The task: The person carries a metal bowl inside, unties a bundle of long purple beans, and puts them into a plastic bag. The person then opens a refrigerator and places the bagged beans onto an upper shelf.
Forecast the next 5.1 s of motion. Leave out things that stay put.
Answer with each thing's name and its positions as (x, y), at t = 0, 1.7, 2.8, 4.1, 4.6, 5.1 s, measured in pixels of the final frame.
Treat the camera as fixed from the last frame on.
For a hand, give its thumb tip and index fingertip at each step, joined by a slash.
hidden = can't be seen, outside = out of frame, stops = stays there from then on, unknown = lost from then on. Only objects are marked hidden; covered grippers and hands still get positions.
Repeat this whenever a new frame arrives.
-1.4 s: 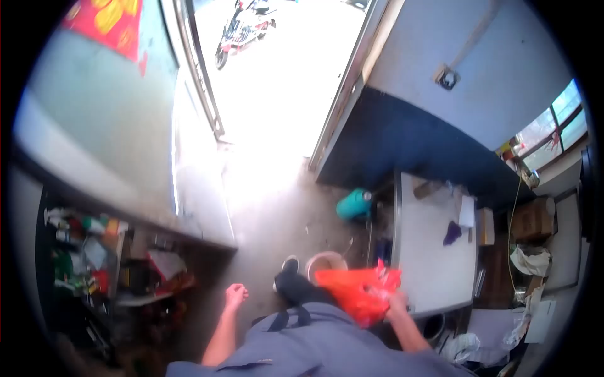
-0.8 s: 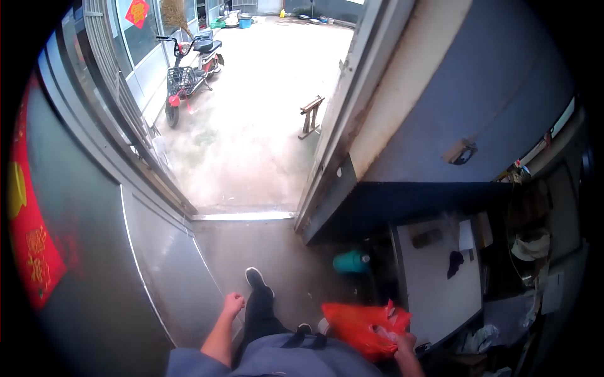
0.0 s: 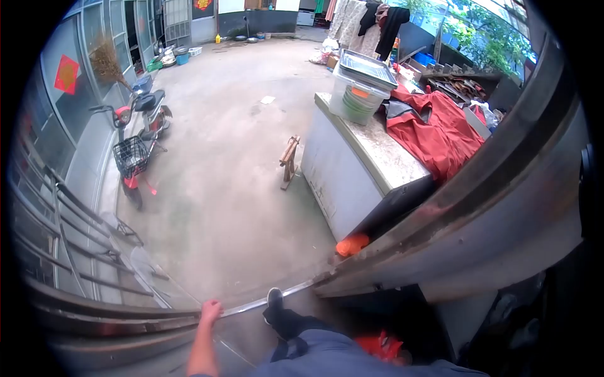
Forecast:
red plastic trash bag: (379, 348) hidden (261, 105) (304, 75) (323, 69) (338, 71)

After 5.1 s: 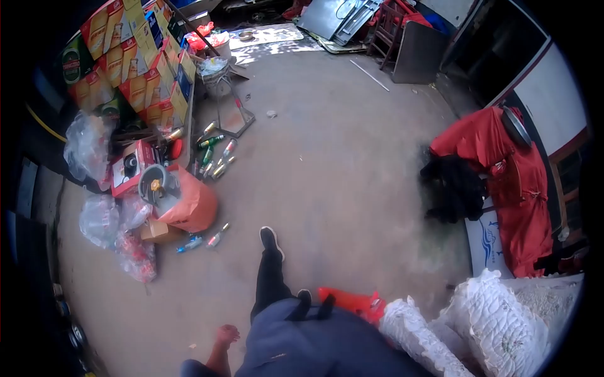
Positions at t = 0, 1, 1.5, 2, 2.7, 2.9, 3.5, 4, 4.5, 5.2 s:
red plastic trash bag: (354, 304) (365, 183) (362, 109) (317, 50) (242, 22) (212, 22) (169, 46) stops
left hand: (234, 327)/(235, 328) (240, 128)/(241, 132) (250, 75)/(251, 78) (246, 61)/(247, 62) (242, 52)/(244, 53) (242, 50)/(242, 50) (255, 33)/(257, 32) (246, 35)/(247, 36) (243, 33)/(242, 35) (296, 44)/(296, 44)
right hand: (370, 320)/(371, 320) (368, 179)/(370, 179) (358, 97)/(360, 99) (314, 32)/(317, 34) outside outside (181, 16)/(180, 18) (228, 26)/(227, 27) (226, 24)/(226, 26) (239, 30)/(238, 32)

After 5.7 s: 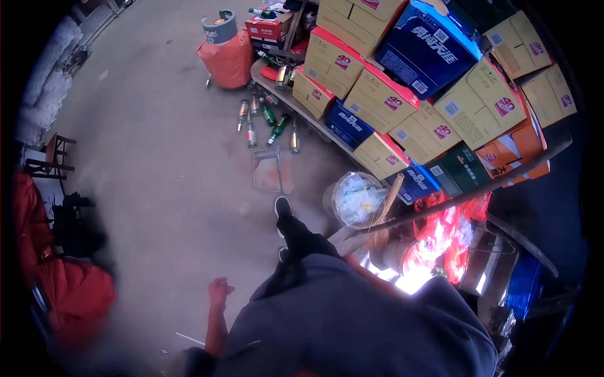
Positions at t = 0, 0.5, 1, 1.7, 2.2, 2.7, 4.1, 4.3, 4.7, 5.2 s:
left hand: (224, 283)/(226, 279) (234, 284)/(233, 280) (182, 246)/(184, 246) (126, 178)/(128, 179) (121, 141)/(123, 145) (104, 92)/(104, 93) (108, 28)/(108, 29) (109, 27)/(110, 28) (115, 23)/(114, 27) (113, 19)/(112, 22)
right hand: (337, 260)/(337, 258) (304, 171)/(301, 173) (263, 179)/(265, 179) (192, 124)/(195, 123) (167, 71)/(168, 74) (155, 50)/(158, 54) (149, 3)/(151, 5) (151, 10)/(153, 11) outside outside

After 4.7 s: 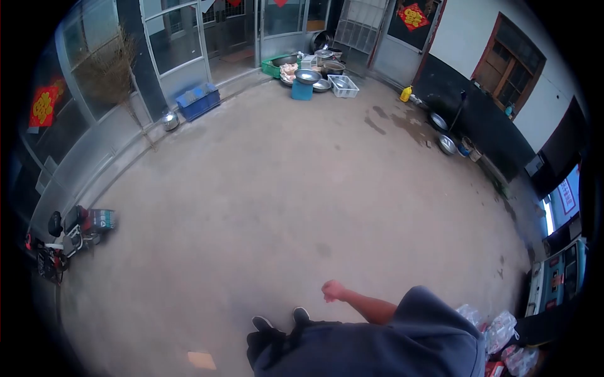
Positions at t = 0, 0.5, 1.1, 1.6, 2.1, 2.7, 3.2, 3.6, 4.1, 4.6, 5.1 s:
stainless steel bowl: (342, 83) (342, 83) (342, 83) (342, 83) (342, 83) (342, 83) (342, 83) (342, 83) (339, 84) (343, 65) (335, 56)
left hand: (252, 369)/(250, 371) (194, 299)/(187, 296) (235, 197)/(232, 199) (253, 120)/(254, 121) (283, 96)/(283, 97) (297, 84)/(296, 86) (306, 78)/(304, 79) (325, 83)/(323, 86) (322, 88)/(321, 91) (325, 76)/(325, 79) (326, 79)/(327, 82)
right hand: (323, 292)/(323, 295) (302, 262)/(299, 264) (321, 200)/(319, 204) (318, 150)/(316, 152) (342, 116)/(341, 118) (346, 82)/(345, 84) (346, 77)/(345, 78) (342, 85)/(341, 87) (340, 92)/(338, 93) (347, 74)/(345, 75) (343, 65)/(343, 66)

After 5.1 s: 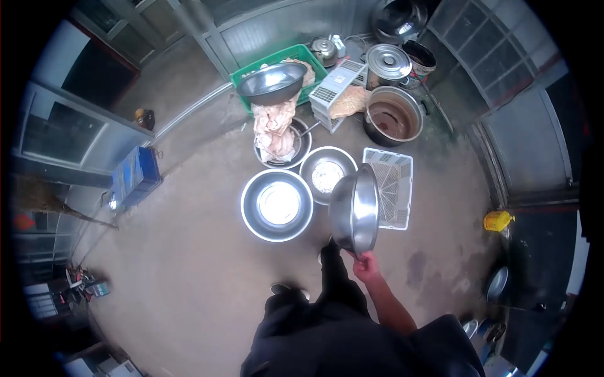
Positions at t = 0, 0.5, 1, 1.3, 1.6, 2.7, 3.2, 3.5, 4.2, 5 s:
stainless steel bowl: (356, 211) (247, 233) (177, 237) (138, 249) (111, 256) (103, 318) (96, 316) (91, 317) (85, 316) (79, 322)
left hand: (254, 331)/(257, 331) (259, 346)/(261, 345) (204, 343)/(207, 341) (203, 337)/(206, 336) (174, 347)/(176, 345) (141, 351)/(143, 350) (122, 358)/(123, 358) (120, 349)/(122, 349) (97, 349)/(98, 349) (95, 342)/(96, 341)
right hand: (362, 254)/(362, 252) (275, 257)/(278, 255) (190, 243)/(193, 245) (148, 249)/(151, 252) (123, 264)/(124, 264) (105, 315)/(105, 313) (99, 314)/(99, 313) (92, 314)/(91, 313) (86, 316)/(86, 316) (79, 320)/(79, 319)

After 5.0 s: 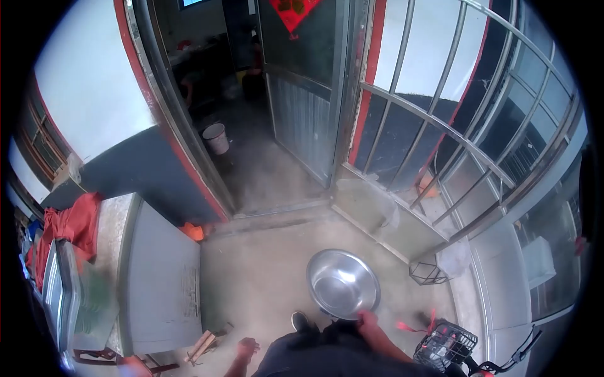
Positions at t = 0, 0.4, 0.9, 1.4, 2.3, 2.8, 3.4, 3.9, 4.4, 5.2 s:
stainless steel bowl: (343, 284) (307, 214) (284, 152) (252, 119) (214, 112) (216, 87) (225, 72) (221, 63) (216, 56) (207, 44)
left hand: (255, 342)/(258, 342) (276, 214)/(276, 220) (267, 167)/(266, 170) (240, 128)/(240, 131) (210, 116)/(208, 121) (210, 91)/(209, 94) (217, 74)/(216, 77) (212, 64)/(212, 67) (208, 59)/(208, 61) (199, 45)/(200, 48)
right hand: (358, 312)/(362, 311) (332, 236)/(336, 237) (308, 150)/(309, 151) (277, 108)/(277, 115) (258, 91)/(258, 93) (248, 81)/(249, 83) (238, 62)/(238, 68) (228, 62)/(229, 66) (223, 55)/(223, 57) (212, 45)/(214, 46)

